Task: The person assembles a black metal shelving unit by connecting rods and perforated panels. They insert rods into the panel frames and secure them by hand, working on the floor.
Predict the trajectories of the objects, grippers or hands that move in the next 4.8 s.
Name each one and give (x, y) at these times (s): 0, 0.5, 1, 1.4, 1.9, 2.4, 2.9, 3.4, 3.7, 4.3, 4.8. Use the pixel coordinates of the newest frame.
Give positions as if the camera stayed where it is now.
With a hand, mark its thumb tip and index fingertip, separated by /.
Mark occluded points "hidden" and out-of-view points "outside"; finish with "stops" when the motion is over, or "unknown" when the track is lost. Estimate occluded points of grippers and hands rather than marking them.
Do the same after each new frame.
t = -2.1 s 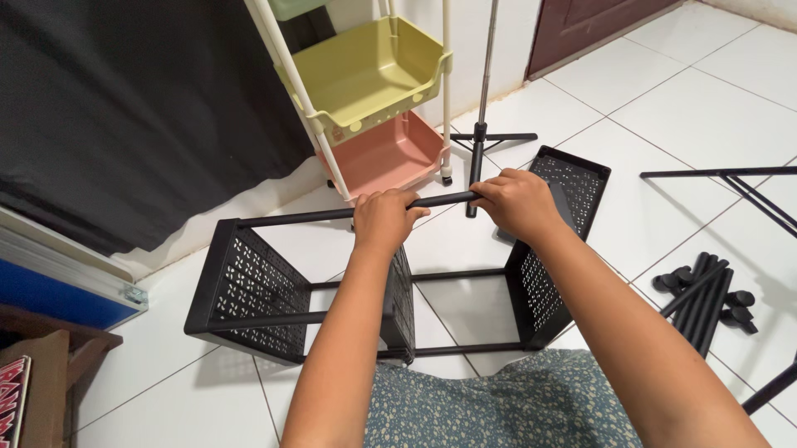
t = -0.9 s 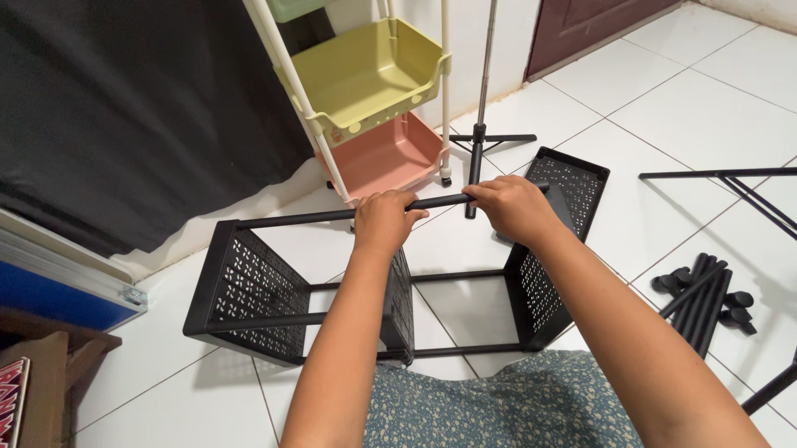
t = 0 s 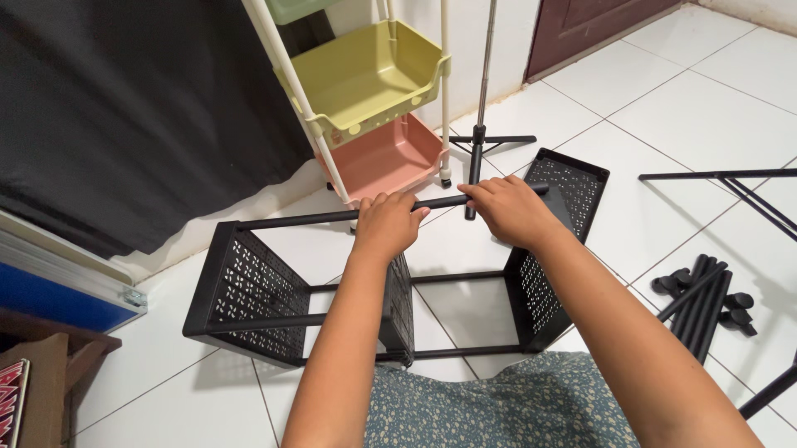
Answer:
left hand: (428, 209)/(414, 205) (431, 212)/(416, 206) (431, 213)/(412, 202) (425, 209)/(416, 205) (428, 210)/(418, 203) (416, 208)/(410, 200) (418, 212)/(409, 203) (425, 220)/(413, 205) (428, 217)/(415, 206) (414, 206)/(410, 194) (409, 207)/(403, 188)
right hand: (471, 205)/(460, 188) (472, 205)/(465, 192) (470, 208)/(464, 192) (473, 205)/(466, 192) (473, 205)/(474, 189) (482, 204)/(474, 190) (482, 202)/(477, 188) (478, 206)/(473, 193) (483, 201)/(474, 189) (471, 196)/(501, 187) (482, 195)/(483, 179)

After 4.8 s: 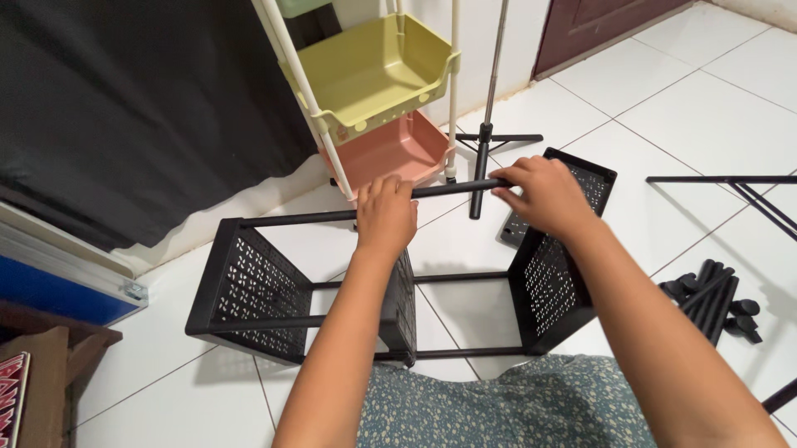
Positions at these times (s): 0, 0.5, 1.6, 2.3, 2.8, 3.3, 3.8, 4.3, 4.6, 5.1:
black shelving frame with perforated trays: (398, 294) (391, 279) (391, 279) (391, 279) (391, 292) (377, 290) (359, 278) stops
black connecting rod: (486, 184) (483, 170) (520, 188) (534, 175) (398, 196) (338, 207) (324, 204) stops
left hand: (417, 203)/(411, 184) (458, 190)/(445, 147) (512, 220)/(501, 186) (548, 208)/(542, 203) (414, 213)/(409, 226) (340, 247)/(343, 270) (320, 237)/(326, 260) (332, 243)/(338, 263) (340, 241)/(341, 236) (345, 247)/(345, 247)
right hand: (491, 192)/(492, 176) (528, 199)/(532, 188) (567, 231)/(566, 215) (570, 229)/(569, 210) (424, 253)/(425, 239) (368, 252)/(373, 231) (355, 248)/(357, 222) (363, 254)/(361, 216) stops

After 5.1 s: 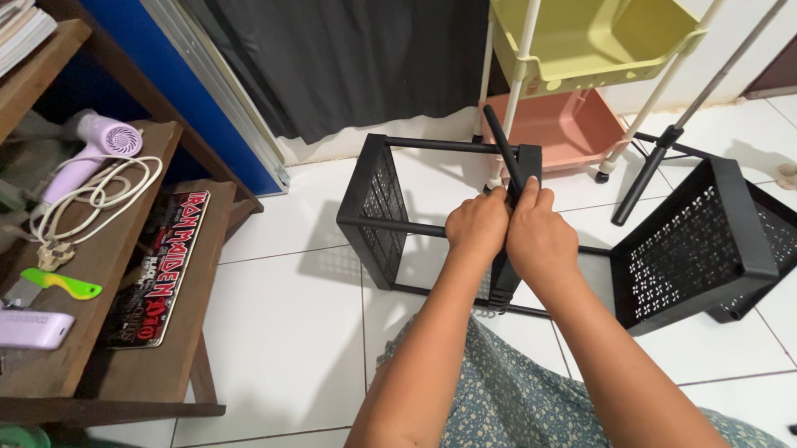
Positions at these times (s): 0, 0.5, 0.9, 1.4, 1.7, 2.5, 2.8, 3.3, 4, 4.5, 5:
black shelving frame with perforated trays: (508, 236) (508, 236) (506, 235) (506, 235) (505, 236) (504, 238) (492, 237) (476, 227) (476, 226) (476, 223) (472, 220)
black connecting rod: (508, 156) (508, 160) (507, 159) (508, 156) (506, 159) (494, 157) (478, 150) (457, 153) (456, 158) (459, 157) (457, 152)
left hand: (503, 203)/(498, 205) (506, 205)/(506, 183) (504, 205)/(504, 181) (505, 195)/(507, 182) (511, 186)/(511, 189) (508, 184)/(494, 211) (492, 179)/(481, 210) (469, 169)/(463, 179) (462, 175)/(459, 186) (460, 172)/(463, 191) (458, 169)/(462, 188)
right hand: (521, 216)/(539, 181) (511, 210)/(538, 182) (509, 207)/(537, 182) (517, 213)/(538, 182) (515, 215)/(536, 179) (510, 210)/(525, 176) (494, 204)/(508, 169) (476, 198)/(484, 161) (462, 209)/(467, 171) (460, 207)/(465, 168) (457, 199)/(464, 162)

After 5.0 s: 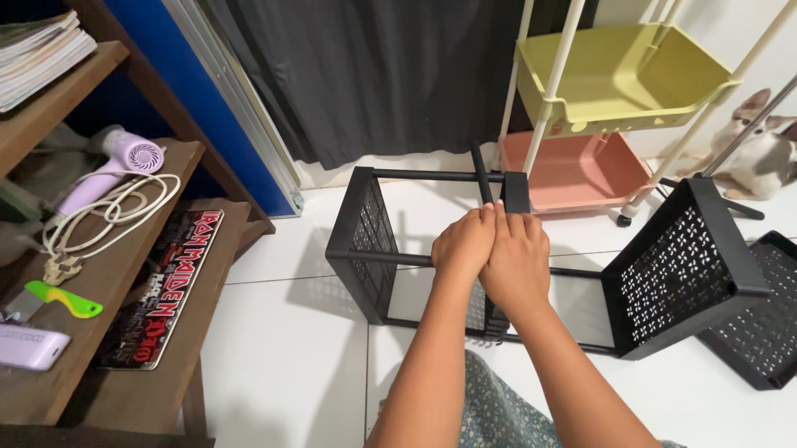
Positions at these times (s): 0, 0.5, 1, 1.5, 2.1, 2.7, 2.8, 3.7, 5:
black shelving frame with perforated trays: (498, 260) (500, 261) (499, 260) (495, 266) (428, 290) (329, 293) (329, 293) (322, 289) (334, 291)
black connecting rod: (486, 192) (485, 192) (486, 190) (482, 202) (405, 232) (250, 225) (230, 236) (121, 274) (230, 238)
left hand: (485, 208)/(487, 226) (486, 208)/(486, 226) (486, 206)/(487, 226) (463, 232)/(445, 251) (367, 284)/(353, 303) (241, 293)/(236, 315) (206, 288)/(212, 303) (145, 268)/(166, 295) (238, 248)/(250, 267)
right hand: (484, 239)/(493, 202) (483, 244)/(492, 204) (483, 240)/(492, 201) (484, 246)/(496, 211) (429, 282)/(427, 245) (282, 271)/(276, 232) (259, 273)/(251, 236) (151, 347)/(153, 289) (252, 283)/(260, 255)

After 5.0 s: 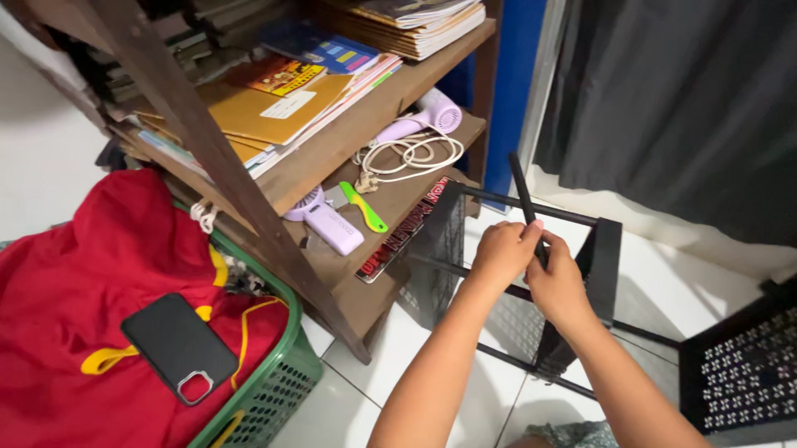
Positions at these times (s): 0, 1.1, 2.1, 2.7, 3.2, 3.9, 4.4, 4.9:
black shelving frame with perforated trays: (579, 305) (736, 371) outside stops
black connecting rod: (529, 212) outside outside outside outside outside outside outside
left hand: (536, 224)/(524, 242) outside/(756, 339) outside outside outside outside outside outside
right hand: (530, 258)/(540, 237) outside outside outside outside outside outside outside

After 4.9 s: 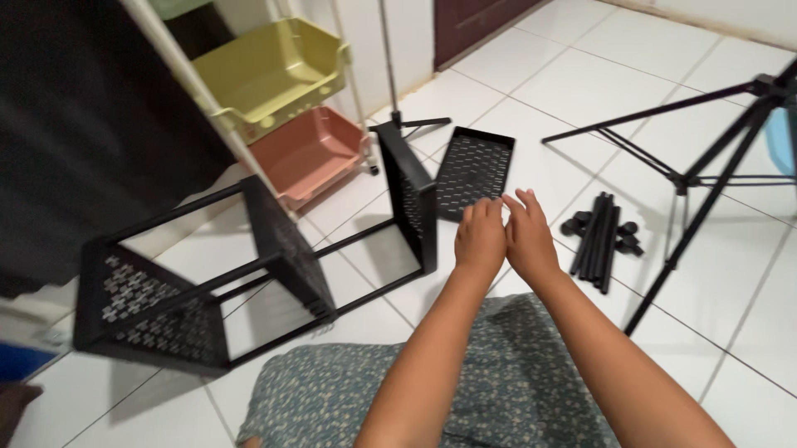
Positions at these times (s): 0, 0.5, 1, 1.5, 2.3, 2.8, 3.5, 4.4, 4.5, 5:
black shelving frame with perforated trays: (289, 255) (289, 255) (287, 258) (292, 268) (300, 299) (302, 277) (291, 232) (281, 258) (279, 256) (281, 240)
left hand: (501, 219)/(499, 201) (337, 196)/(337, 181) (272, 200)/(242, 207) (254, 189)/(238, 209) (270, 228)/(264, 219) (286, 228)/(267, 223) (289, 264)/(271, 276) (262, 201)/(249, 184) (259, 200)/(254, 183) (266, 224)/(260, 206)
right hand: (511, 222)/(504, 198) (400, 188)/(398, 160) (388, 180)/(393, 175) (402, 183)/(409, 149) (403, 192)/(426, 189) (413, 214)/(446, 212) (400, 202)/(415, 176) (410, 228)/(424, 188) (407, 227)/(420, 185) (406, 234)/(424, 198)

